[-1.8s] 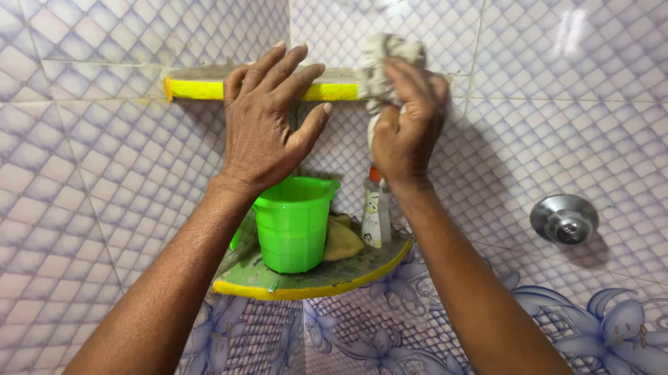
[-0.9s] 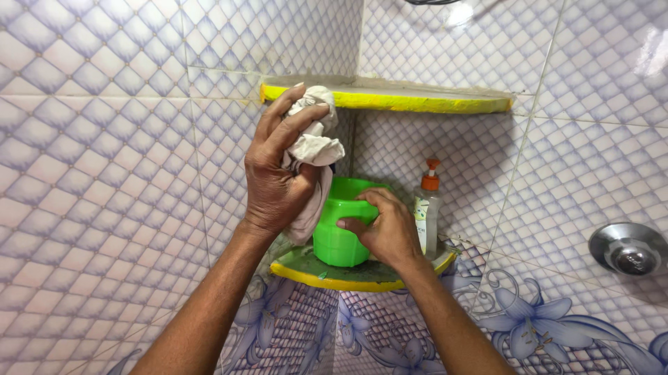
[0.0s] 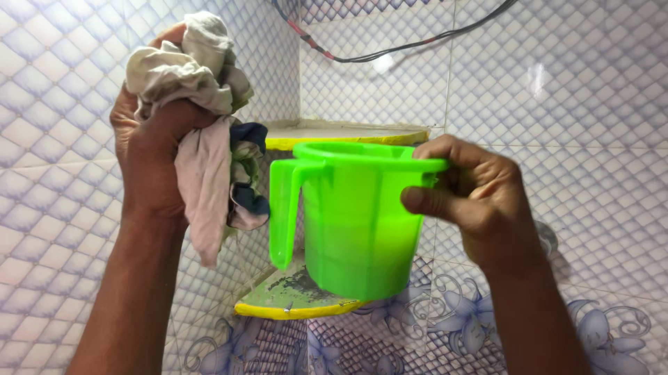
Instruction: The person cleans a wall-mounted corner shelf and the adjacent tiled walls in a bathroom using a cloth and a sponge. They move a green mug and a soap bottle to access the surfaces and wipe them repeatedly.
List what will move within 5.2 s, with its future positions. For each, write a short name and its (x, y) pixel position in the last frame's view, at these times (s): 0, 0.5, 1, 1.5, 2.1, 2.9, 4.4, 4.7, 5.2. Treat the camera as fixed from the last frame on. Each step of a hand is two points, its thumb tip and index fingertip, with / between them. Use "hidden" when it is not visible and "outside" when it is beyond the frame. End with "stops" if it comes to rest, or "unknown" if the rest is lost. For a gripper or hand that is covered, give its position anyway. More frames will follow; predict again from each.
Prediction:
white cloth: (204, 125) (273, 113) (276, 81) (303, 73) (305, 76) (308, 108) (310, 102) stops
green plastic mug: (360, 219) (365, 62) (328, 80) (337, 85) (334, 85) (326, 87) stops
soap bottle with orange pump: (376, 233) (376, 233) (376, 233) (376, 233) (376, 233) (375, 226) (385, 70) (384, 70) (383, 95)
left hand: (203, 109)/(186, 39) (264, 77)/(260, 27) (280, 89)/(254, 36) (306, 76)/(291, 31) (304, 86)/(296, 47) (312, 106)/(303, 74) (312, 101)/(305, 62) (309, 100)/(304, 67) (308, 100)/(301, 68)
right hand: (406, 195)/(413, 177) (384, 20)/(395, 14) (325, 50)/(339, 39) (325, 54)/(335, 34) (322, 60)/(335, 26) (360, 242)/(380, 219) (359, 94)/(390, 76) (360, 95)/(388, 74) (384, 152)/(386, 151)

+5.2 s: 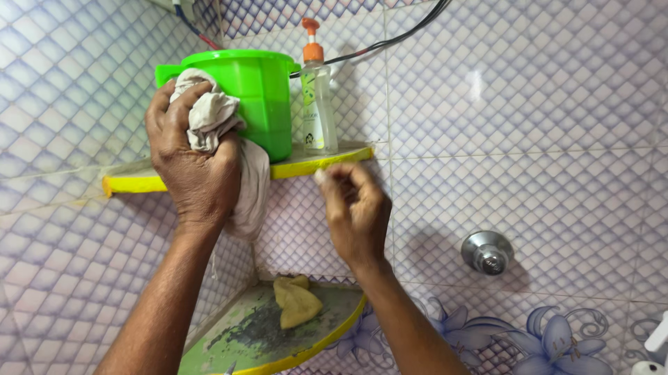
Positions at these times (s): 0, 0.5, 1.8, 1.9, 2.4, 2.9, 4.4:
white cloth: (219, 130) (127, 121) (144, 190) (175, 213) (258, 274) (228, 277) (213, 277)
yellow sponge: (295, 301) (284, 299) (314, 302) (324, 307) outside hidden hidden
left hand: (223, 129)/(207, 94) (132, 111)/(101, 67) (160, 180)/(129, 156) (192, 201)/(167, 184) (260, 256)/(256, 225) (237, 256)/(249, 225) (215, 274)/(245, 243)
right hand: (323, 180)/(326, 178) (288, 305)/(291, 282) (329, 295)/(315, 276) (343, 303)/(326, 282) outside (301, 294)/(301, 275) (231, 343)/(222, 326)

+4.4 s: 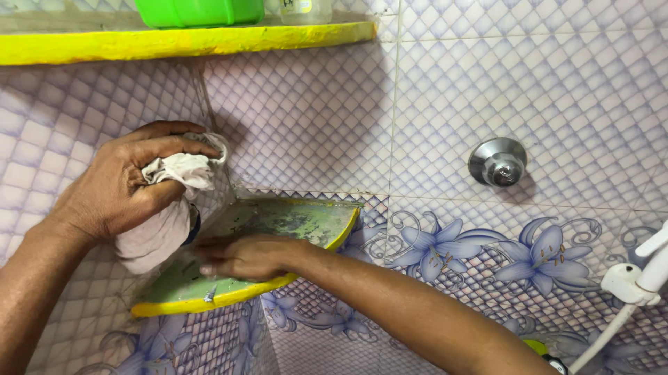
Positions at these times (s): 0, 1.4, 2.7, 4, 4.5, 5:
white cloth: (172, 198) (181, 205) (179, 214) (189, 208) (192, 208) (169, 203)
left hand: (175, 194)/(210, 155) (184, 190)/(222, 157) (189, 193)/(227, 166) (189, 203)/(223, 168) (196, 198)/(226, 165) (177, 179)/(213, 152)
right hand: (211, 267)/(199, 249) (193, 289)/(188, 277) (241, 221)/(231, 213) (226, 225)/(226, 216) (217, 238)/(206, 229) (219, 228)/(220, 215)

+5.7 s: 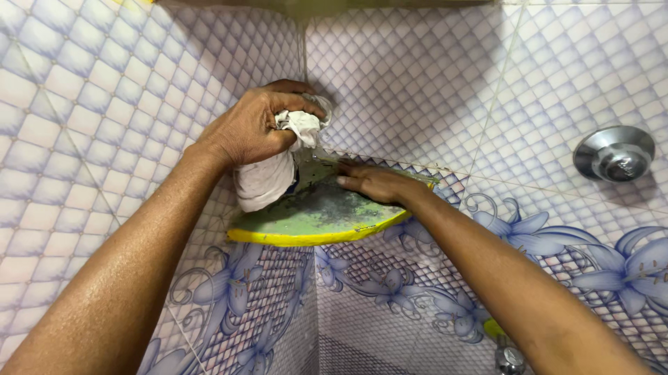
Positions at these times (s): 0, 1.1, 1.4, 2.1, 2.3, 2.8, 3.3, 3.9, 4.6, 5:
white cloth: (280, 156) (288, 158) (292, 154) (299, 150) (299, 139) (303, 135) (296, 148) (297, 137) (312, 170) (310, 177)
left hand: (297, 135)/(323, 117) (300, 138)/(330, 118) (292, 146)/(326, 125) (301, 145)/(336, 117) (301, 122)/(329, 97) (305, 119)/(334, 95) (300, 128)/(329, 103) (294, 118)/(317, 88) (315, 155)/(309, 125) (302, 142)/(303, 129)
right hand: (336, 182)/(337, 168) (321, 168)/(308, 161) (317, 170)/(309, 165) (294, 183)/(298, 170) (287, 202)/(295, 200) (315, 179)/(316, 162) (321, 207)/(305, 193) (301, 211)/(285, 200) (301, 180)/(311, 165) (318, 188)/(312, 163)

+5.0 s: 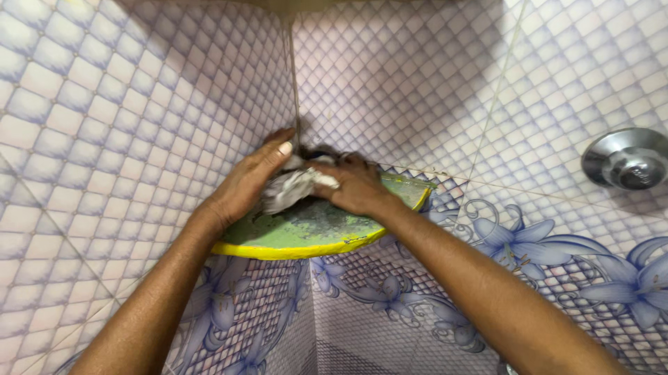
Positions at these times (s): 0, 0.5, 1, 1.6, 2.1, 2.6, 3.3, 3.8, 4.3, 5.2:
white cloth: (297, 182) (282, 197) (281, 216) (273, 216) (336, 173) (298, 159) (320, 164) (361, 181) (331, 171) (325, 161)
left hand: (284, 148)/(289, 132) (283, 172)/(282, 139) (277, 170)/(277, 139) (255, 156)/(265, 128) (273, 166)/(271, 145) (263, 166)/(264, 144) (262, 165)/(266, 140) (265, 173)/(260, 149) (300, 167)/(301, 151) (304, 167)/(304, 165)
right hand: (306, 194)/(301, 167) (285, 203)/(279, 191) (295, 237)/(288, 214) (276, 225)/(272, 213) (340, 172)/(342, 165) (305, 169)/(314, 158) (338, 168)/(328, 159) (365, 160)/(360, 152) (339, 168)/(337, 166) (325, 158)/(322, 151)

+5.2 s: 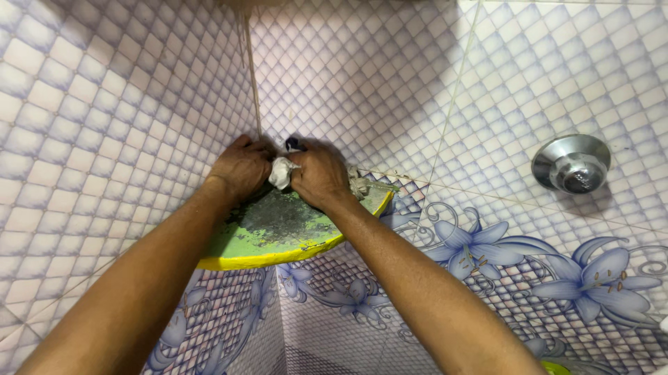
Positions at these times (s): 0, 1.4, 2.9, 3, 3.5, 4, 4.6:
white cloth: (287, 170) (239, 232) (259, 240) (259, 244) (235, 249) (230, 249) (177, 274)
left hand: (266, 175)/(267, 173) (187, 173)/(224, 165) (216, 201)/(222, 153) (206, 204)/(220, 156) (179, 162)/(221, 147) (186, 172)/(233, 165) (160, 177)/(202, 161)
right hand: (287, 166)/(285, 159) (259, 245)/(240, 231) (212, 228)/(227, 201) (212, 232)/(216, 208) (208, 287)/(212, 255) (199, 279)/(200, 260) (195, 296)/(176, 292)

